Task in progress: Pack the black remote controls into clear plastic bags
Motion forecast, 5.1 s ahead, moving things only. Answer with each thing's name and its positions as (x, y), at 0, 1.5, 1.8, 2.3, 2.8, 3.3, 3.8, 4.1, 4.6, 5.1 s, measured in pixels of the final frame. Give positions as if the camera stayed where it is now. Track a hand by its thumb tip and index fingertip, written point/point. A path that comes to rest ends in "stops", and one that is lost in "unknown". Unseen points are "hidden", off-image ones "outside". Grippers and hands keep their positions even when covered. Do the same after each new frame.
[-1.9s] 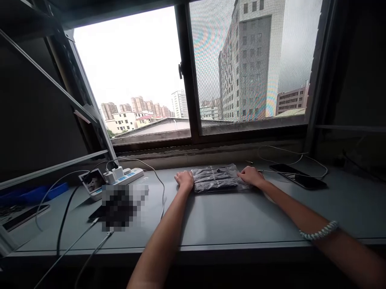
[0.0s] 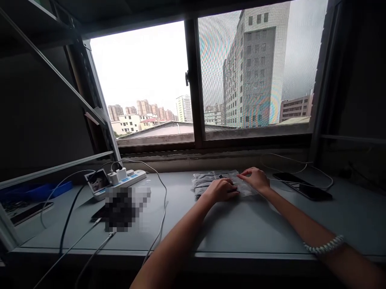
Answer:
bunch of black remotes in clear bags: (207, 181) (210, 180) (211, 180) (217, 180) (217, 180) (217, 180) (217, 180) (217, 180) (219, 176) (222, 176)
left hand: (238, 195)/(238, 190) (241, 192)/(229, 185) (239, 188)/(228, 175) (194, 170)/(195, 172) (190, 168)/(189, 172) (186, 170)/(188, 171) (190, 167)/(191, 168) (209, 169)/(208, 171) (234, 186)/(220, 171) (237, 191)/(222, 173)
right hand: (238, 175)/(242, 178) (244, 171)/(240, 174) (241, 173)/(242, 176) (242, 173)/(243, 175) (244, 179)/(245, 180) (246, 179)/(247, 182) (244, 177)/(247, 179) (245, 175)/(246, 177) (240, 172)/(243, 174) (243, 169)/(243, 173)

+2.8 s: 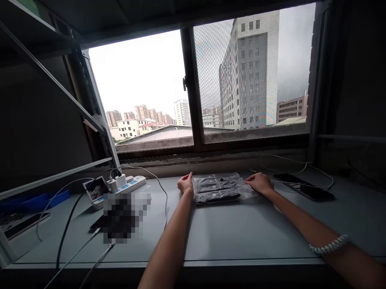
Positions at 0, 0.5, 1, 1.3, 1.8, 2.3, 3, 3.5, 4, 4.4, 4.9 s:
bunch of black remotes in clear bags: (217, 184) (217, 184) (217, 184) (217, 184) (220, 180) (223, 180) (201, 181) (179, 184) (175, 188) stops
black remote in clear bag: (219, 197) (219, 197) (219, 197) (219, 197) (223, 193) (223, 193) (209, 190) (188, 193) (198, 195) (212, 197) (214, 193)
left hand: (191, 173)/(190, 176) (186, 175)/(189, 175) (190, 171)/(192, 173) (210, 172)/(208, 175) (236, 189)/(221, 175) (239, 195)/(223, 176) (227, 187)/(204, 177) (202, 185)/(180, 180) (215, 188)/(203, 183) (234, 195)/(228, 187) (225, 184)/(227, 185)
right hand: (245, 182)/(246, 183) (248, 182)/(249, 185) (246, 180)/(249, 182) (246, 177)/(247, 180) (241, 174)/(244, 177) (244, 172)/(244, 175) (246, 177)/(245, 179) (246, 179)/(246, 181) (242, 182)/(242, 183) stops

